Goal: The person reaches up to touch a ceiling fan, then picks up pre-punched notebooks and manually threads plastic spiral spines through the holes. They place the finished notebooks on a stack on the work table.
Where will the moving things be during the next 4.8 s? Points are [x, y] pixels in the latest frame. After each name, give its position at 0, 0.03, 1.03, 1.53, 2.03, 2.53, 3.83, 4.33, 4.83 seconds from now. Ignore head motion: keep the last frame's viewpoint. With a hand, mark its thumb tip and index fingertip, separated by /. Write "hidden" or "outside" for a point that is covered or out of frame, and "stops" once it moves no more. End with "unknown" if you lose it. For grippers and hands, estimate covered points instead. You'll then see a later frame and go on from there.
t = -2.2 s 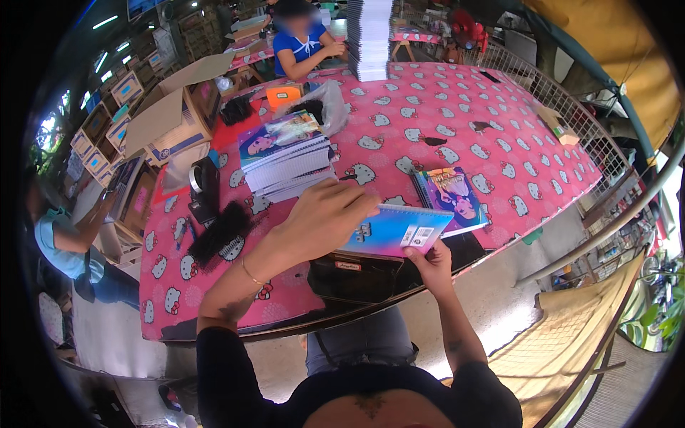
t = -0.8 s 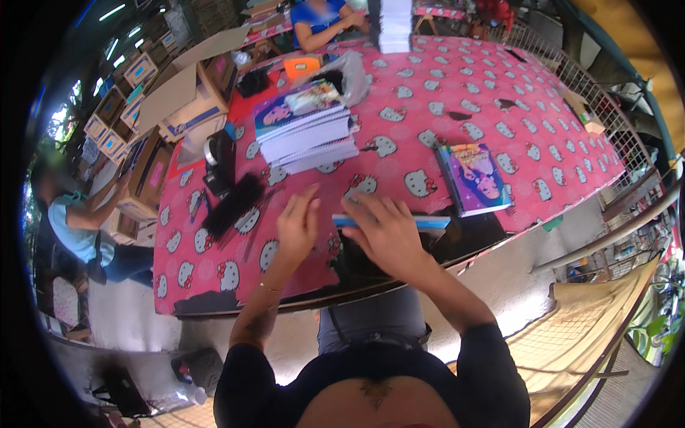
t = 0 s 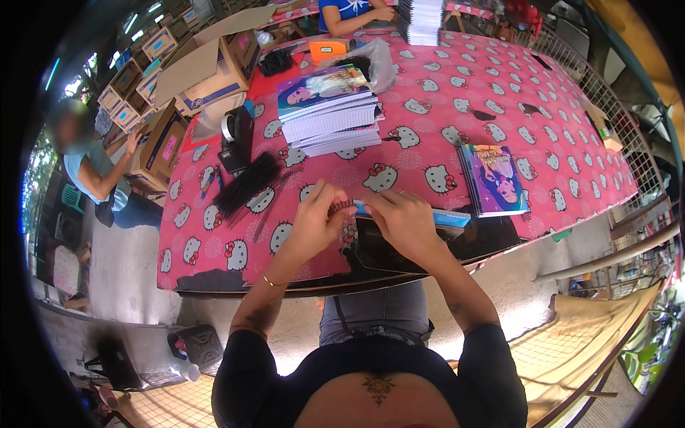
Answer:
blue and purple illustrated notebook: [412, 216] [412, 216] [412, 214] [397, 211] [405, 219] [414, 220] [382, 213] [382, 215] [397, 210]
black plastic spiral coil: [334, 207] [334, 207] [349, 201] [334, 202] [346, 201] [359, 205] [376, 205] [381, 207] [387, 197]
left hand: [349, 209]/[348, 193] [350, 211]/[349, 194] [362, 217]/[354, 193] [388, 244]/[374, 201] [396, 240]/[396, 196] [410, 244]/[412, 201] [422, 256]/[429, 212] [424, 224]/[425, 215] [412, 220]/[434, 207]
right hand: [372, 210]/[371, 201] [372, 210]/[371, 201] [386, 208]/[383, 201] [402, 212]/[396, 201] [414, 218]/[408, 205] [428, 229]/[428, 197] [422, 233]/[418, 217] [443, 225]/[439, 216] [446, 233]/[453, 209]

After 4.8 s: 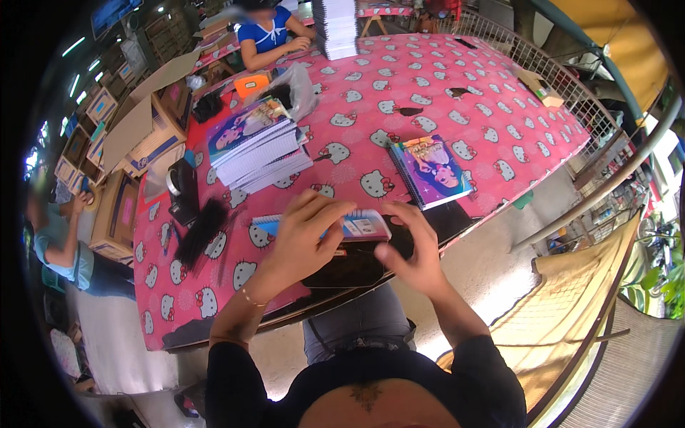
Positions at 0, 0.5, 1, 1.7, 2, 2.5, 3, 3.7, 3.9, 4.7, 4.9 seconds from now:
blue and purple illustrated notebook: [326, 226] [432, 163] [431, 168] stops
blue and purple illustrated notebook: [248, 128] [248, 128] [247, 125] [390, 213] [376, 219] [343, 231] [353, 226] stops
black plastic spiral coil: [316, 216] [409, 170] [407, 176] stops
left hand: [345, 231]/[360, 214] [259, 153]/[260, 140] [241, 152]/[243, 140] [340, 206]/[356, 190] [328, 219]/[339, 199] [283, 236]/[283, 225] [273, 231]/[270, 217] [287, 233]/[285, 230] [287, 229]/[282, 230] [289, 235]/[285, 225] [287, 233]/[284, 223]
right hand: [383, 235]/[381, 211] [434, 197]/[427, 175] [434, 204]/[429, 186] [397, 226]/[397, 216] [382, 236]/[382, 225] [369, 240]/[375, 214] [314, 241]/[310, 225] [306, 229]/[308, 223] [306, 228]/[308, 222] [303, 225]/[302, 218] [299, 226]/[300, 223]

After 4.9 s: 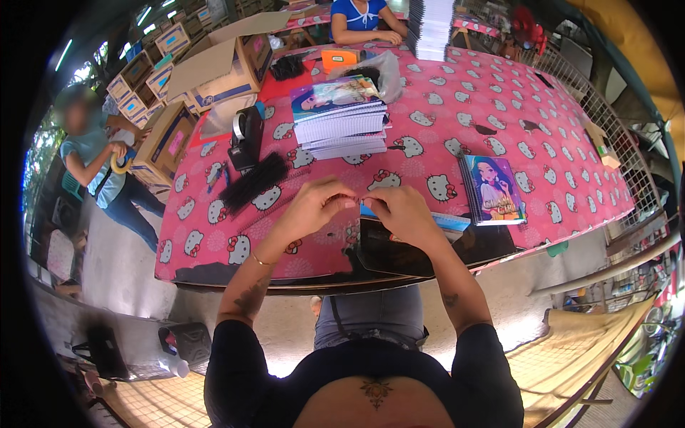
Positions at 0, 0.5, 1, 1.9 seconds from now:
black plastic spiral coil: [340, 199] [337, 201] [336, 200] [363, 202]
left hand: [353, 206]/[353, 196] [367, 214]/[365, 197] [383, 239]/[364, 201] [405, 247]/[397, 203]
right hand: [368, 202]/[368, 201] [388, 213]/[385, 205] [390, 213]/[387, 202] [409, 217]/[410, 206]

